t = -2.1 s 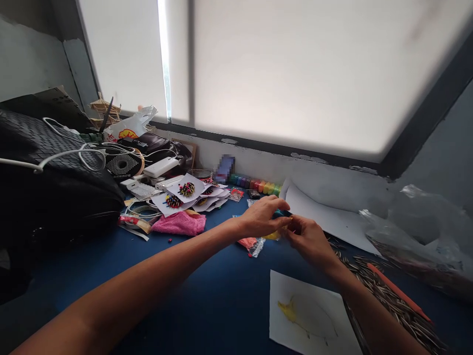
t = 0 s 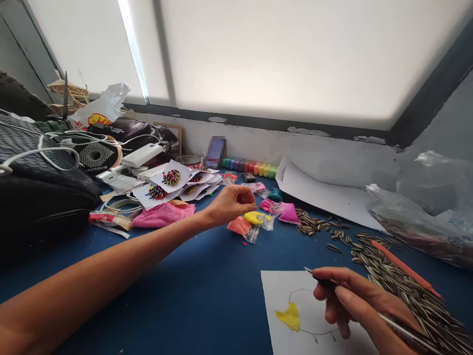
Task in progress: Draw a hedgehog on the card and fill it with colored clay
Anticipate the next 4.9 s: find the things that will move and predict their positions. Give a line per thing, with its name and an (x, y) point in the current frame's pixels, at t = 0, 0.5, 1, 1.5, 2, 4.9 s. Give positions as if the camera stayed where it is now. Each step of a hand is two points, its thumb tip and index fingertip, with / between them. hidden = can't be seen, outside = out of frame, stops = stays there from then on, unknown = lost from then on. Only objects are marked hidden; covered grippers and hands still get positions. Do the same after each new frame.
white card with hedgehog drawing: (310, 316) (310, 316) (310, 316) (310, 316) (305, 309) (302, 310)
black pen with clear barrel: (383, 308) (381, 313) (361, 310) (366, 315) (374, 301) (367, 304)
left hand: (260, 208)/(253, 208) (251, 212)/(257, 219) (273, 271)/(273, 272) (276, 269)/(276, 274) (282, 261)/(281, 263) (280, 267)/(292, 274)

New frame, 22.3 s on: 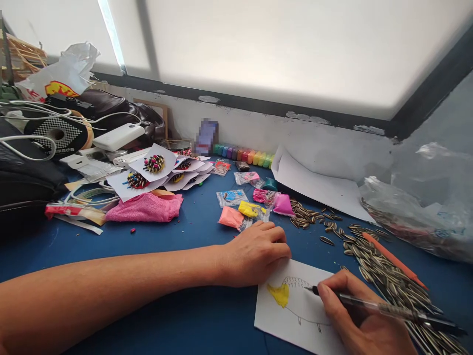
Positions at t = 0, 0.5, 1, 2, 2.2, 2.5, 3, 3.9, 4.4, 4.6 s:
black pen with clear barrel: (381, 309) (382, 311) (375, 308) (384, 308) (382, 308) (384, 309) (392, 308) (388, 308) stops
right hand: (320, 282)/(321, 303) (324, 282)/(326, 304) (317, 283)/(320, 303) (324, 282)/(329, 307) (324, 283)/(326, 305) (323, 284)/(327, 306) (328, 283)/(335, 308) stops

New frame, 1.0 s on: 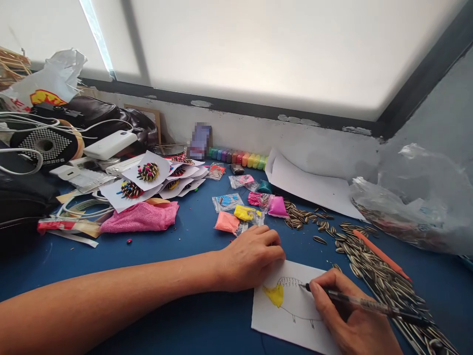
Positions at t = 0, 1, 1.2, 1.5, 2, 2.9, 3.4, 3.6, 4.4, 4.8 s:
black pen with clear barrel: (364, 304) (371, 304) (369, 304) (371, 305) (379, 302) (374, 303) (375, 303) (374, 303) (381, 302) (378, 303)
right hand: (311, 283)/(314, 301) (317, 282)/(322, 304) (317, 282)/(320, 304) (316, 283)/(320, 304) (320, 282)/(328, 306) stops

